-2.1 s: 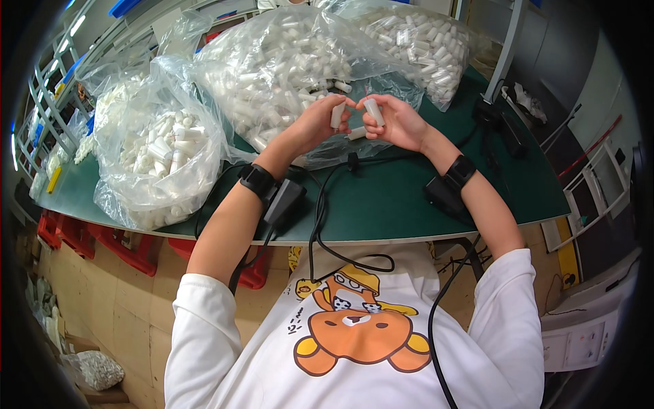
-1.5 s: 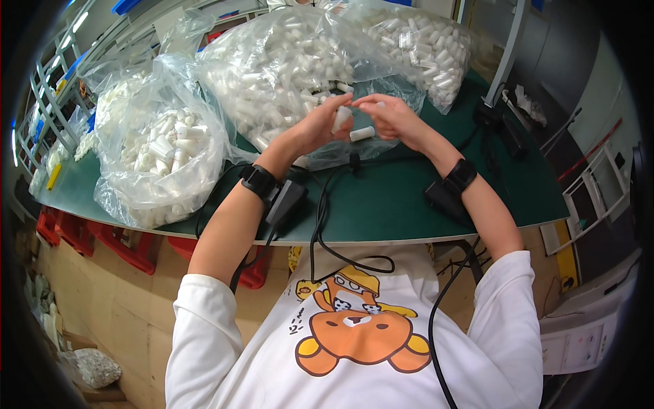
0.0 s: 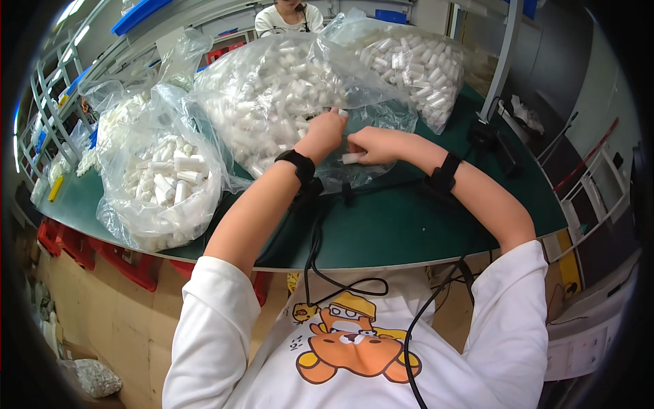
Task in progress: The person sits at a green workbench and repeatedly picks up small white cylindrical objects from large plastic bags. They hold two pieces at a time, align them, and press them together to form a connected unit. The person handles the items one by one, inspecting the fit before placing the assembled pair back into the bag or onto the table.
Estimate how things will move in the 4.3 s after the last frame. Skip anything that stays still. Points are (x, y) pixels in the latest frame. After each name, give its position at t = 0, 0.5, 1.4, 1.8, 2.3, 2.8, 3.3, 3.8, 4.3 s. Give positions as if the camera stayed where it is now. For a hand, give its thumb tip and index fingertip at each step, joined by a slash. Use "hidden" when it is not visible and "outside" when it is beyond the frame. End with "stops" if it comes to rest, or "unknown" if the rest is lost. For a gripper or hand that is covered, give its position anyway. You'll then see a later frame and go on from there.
small white plastic cylinder: (354, 157) (372, 143) (385, 138) (376, 132) (375, 134) (371, 130) (365, 139) (362, 138) (373, 133)
left hand: (335, 131)/(342, 121) (325, 130)/(334, 127) (349, 126)/(352, 137) (346, 117)/(354, 121) (335, 119)/(361, 123) (343, 120)/(361, 118) (349, 119)/(359, 124) (355, 127)/(368, 126) (330, 112)/(362, 118)
right hand: (363, 160)/(358, 152) (375, 143)/(373, 141) (374, 123)/(386, 143) (375, 118)/(369, 136) (383, 124)/(359, 137) (373, 135)/(362, 132) (371, 140)/(353, 143) (358, 143)/(343, 141) (377, 129)/(347, 122)

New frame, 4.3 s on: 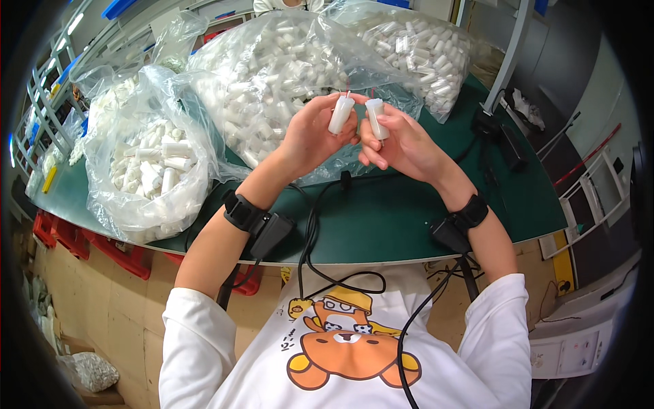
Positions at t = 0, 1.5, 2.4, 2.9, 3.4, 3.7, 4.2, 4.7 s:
small white plastic cylinder: (340, 115) (324, 109) (337, 113) (344, 115) (358, 114) (364, 113) (363, 114) (140, 56)
left hand: (331, 94)/(365, 102) (350, 109)/(355, 102) (338, 107)/(346, 98) (337, 105)/(361, 104) (352, 106)/(358, 89) (352, 106)/(360, 93) (358, 115)/(352, 90) (348, 111)/(351, 100)
right hand: (382, 114)/(349, 106) (379, 116)/(355, 118) (183, 124)/(159, 107) (379, 107)/(367, 109) (365, 121)/(357, 104) (375, 113)/(358, 102) (375, 113)/(359, 104) (164, 85)/(163, 49)

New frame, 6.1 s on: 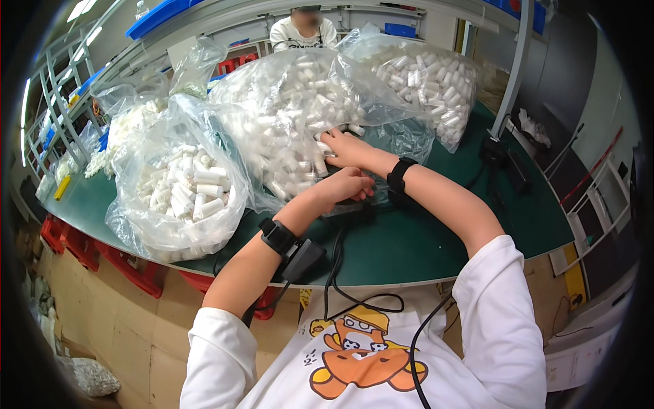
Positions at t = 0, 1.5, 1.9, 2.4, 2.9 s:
pair of white plastic cylinders: hidden (409, 126) (405, 128) (396, 136) (399, 137)
left hand: (371, 184)/(373, 184) (374, 142)/(370, 132) (375, 145)/(367, 129) (371, 146)/(369, 123) (368, 139)/(371, 123)
right hand: (330, 158)/(324, 140) (413, 128)/(398, 122) (405, 132)/(394, 125) (401, 139)/(386, 133) (401, 139)/(387, 131)

